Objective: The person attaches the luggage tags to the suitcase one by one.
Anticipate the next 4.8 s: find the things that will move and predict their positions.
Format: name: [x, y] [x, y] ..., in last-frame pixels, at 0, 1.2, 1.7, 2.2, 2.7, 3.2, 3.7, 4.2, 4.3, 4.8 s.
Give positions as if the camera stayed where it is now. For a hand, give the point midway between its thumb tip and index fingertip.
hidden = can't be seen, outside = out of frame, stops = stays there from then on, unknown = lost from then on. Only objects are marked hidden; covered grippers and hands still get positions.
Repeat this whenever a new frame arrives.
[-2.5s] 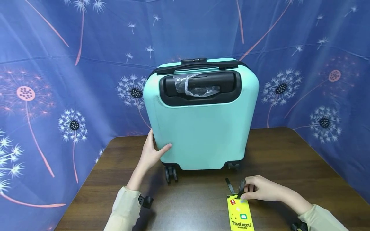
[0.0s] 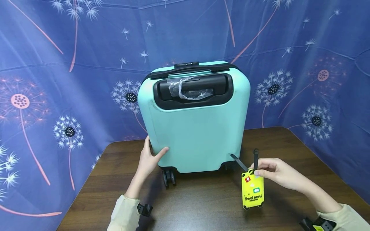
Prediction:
yellow luggage tag with black strap: [253, 189] [258, 159] [253, 138] [246, 116] [235, 97] [226, 92] [228, 92] [223, 90] stops
right hand: [258, 174] [267, 140] [263, 118] [252, 91] [238, 72] [224, 68] [224, 68] [220, 68] [218, 68] [209, 69]

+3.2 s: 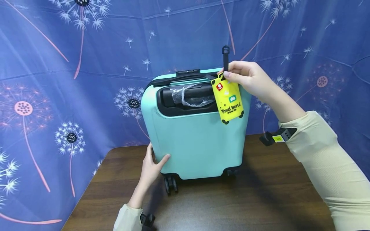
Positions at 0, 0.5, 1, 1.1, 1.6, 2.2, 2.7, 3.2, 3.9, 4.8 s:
yellow luggage tag with black strap: [228, 99] [230, 98] [225, 96] [224, 96] [223, 95] [215, 94] [212, 93] stops
left hand: [163, 147] [163, 147] [163, 147] [163, 147] [163, 148] [163, 148] [163, 149] [152, 141] [135, 103] [158, 61]
right hand: [226, 75] [226, 75] [221, 75] [220, 75] [211, 76] [206, 72] stops

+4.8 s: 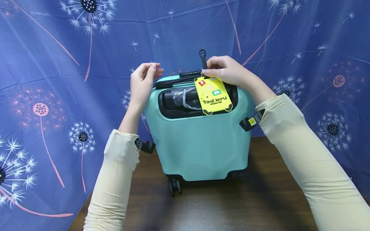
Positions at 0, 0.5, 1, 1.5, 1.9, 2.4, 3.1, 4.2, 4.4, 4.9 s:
left hand: [160, 63] [185, 55] [202, 70] [201, 74] [197, 74] [197, 68] [192, 58] [197, 65] stops
right hand: [209, 72] [208, 72] [208, 73] [208, 74] [207, 74] [208, 74] [207, 71] [202, 69] [203, 68] [206, 57]

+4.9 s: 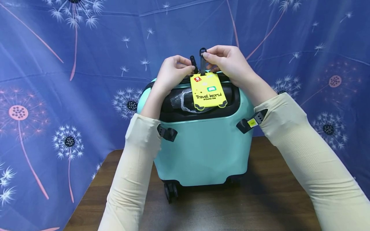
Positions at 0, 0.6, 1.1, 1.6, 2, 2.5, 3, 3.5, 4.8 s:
right hand: [206, 55] [204, 52] [203, 53] [202, 55] [202, 56] [200, 55] [199, 57] [200, 56] [200, 62]

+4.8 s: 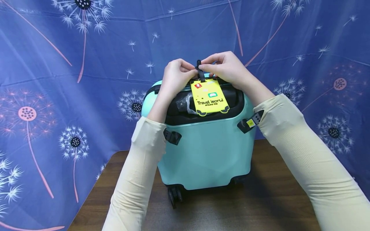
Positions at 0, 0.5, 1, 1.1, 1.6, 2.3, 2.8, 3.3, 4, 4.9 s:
left hand: [199, 69] [198, 65] [203, 68] [203, 69] [204, 71] [205, 73] [205, 74] [205, 72] [205, 73] [208, 78]

